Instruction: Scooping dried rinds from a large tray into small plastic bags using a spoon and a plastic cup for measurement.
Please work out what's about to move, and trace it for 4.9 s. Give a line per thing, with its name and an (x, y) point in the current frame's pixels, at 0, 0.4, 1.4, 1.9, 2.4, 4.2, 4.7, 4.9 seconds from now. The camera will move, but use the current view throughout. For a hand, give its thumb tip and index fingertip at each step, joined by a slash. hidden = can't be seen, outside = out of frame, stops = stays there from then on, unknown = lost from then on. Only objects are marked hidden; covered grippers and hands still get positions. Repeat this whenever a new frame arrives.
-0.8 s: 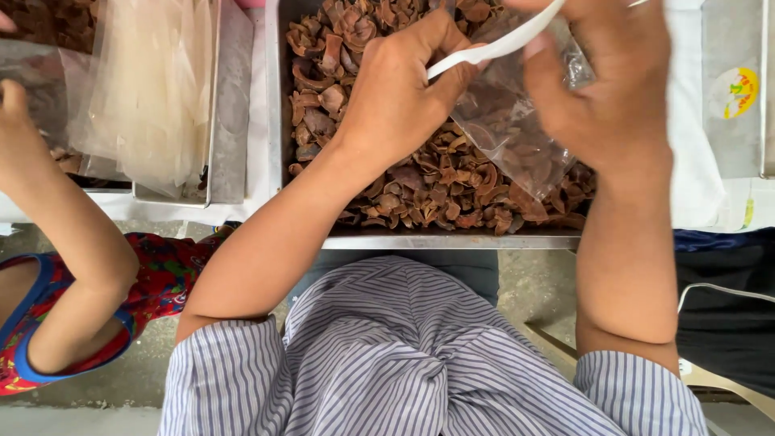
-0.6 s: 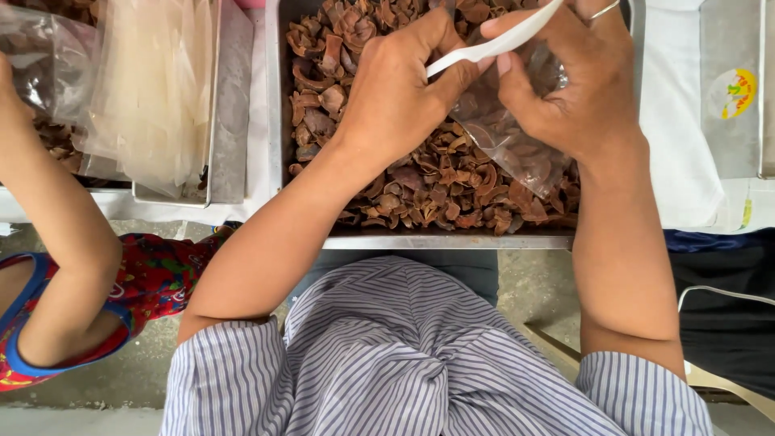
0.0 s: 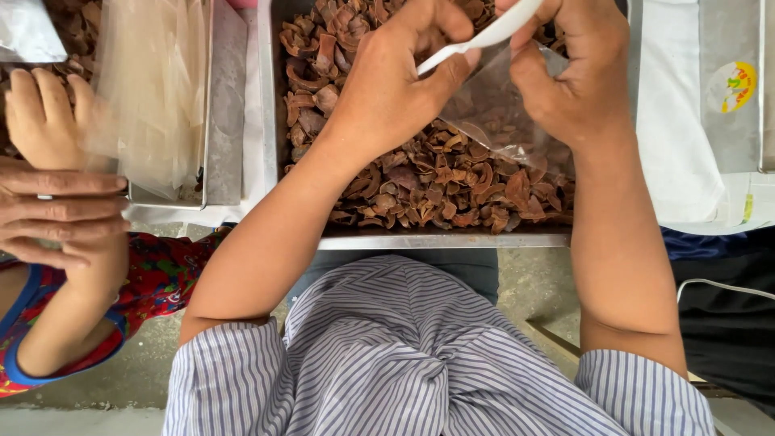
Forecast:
white plastic spoon: (480, 40) (499, 60) (427, 27) (349, 47) (358, 33) (399, 86) (390, 57) (387, 53)
small clear plastic bag: (496, 99) (494, 108) (477, 69) (496, 61) (513, 55) hidden (527, 49) (511, 57)
left hand: (471, 53)/(462, 47) (441, 79)/(494, 62) (457, 74)/(481, 66) (331, 52)/(317, 47) (309, 40)/(349, 14) (372, 83)/(378, 96) (362, 51)/(377, 64) unknown
right hand: (529, 44)/(522, 46) (511, 28)/(508, 45) (428, 132)/outside unknown

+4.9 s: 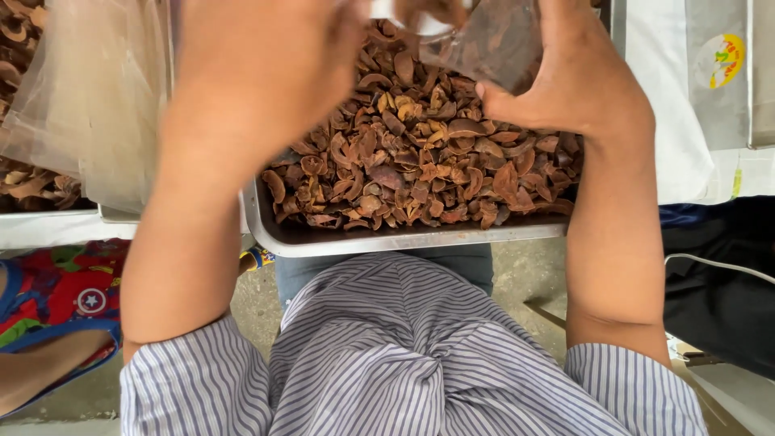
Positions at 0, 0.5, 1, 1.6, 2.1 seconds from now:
white plastic spoon: (357, 49) (345, 39) (387, 94) (384, 80) outside
small clear plastic bag: (490, 45) (493, 40) (491, 38) (497, 29) (502, 38)
right hand: (488, 90)/outside (487, 80)/outside (483, 85)/outside (487, 74)/outside (485, 82)/outside

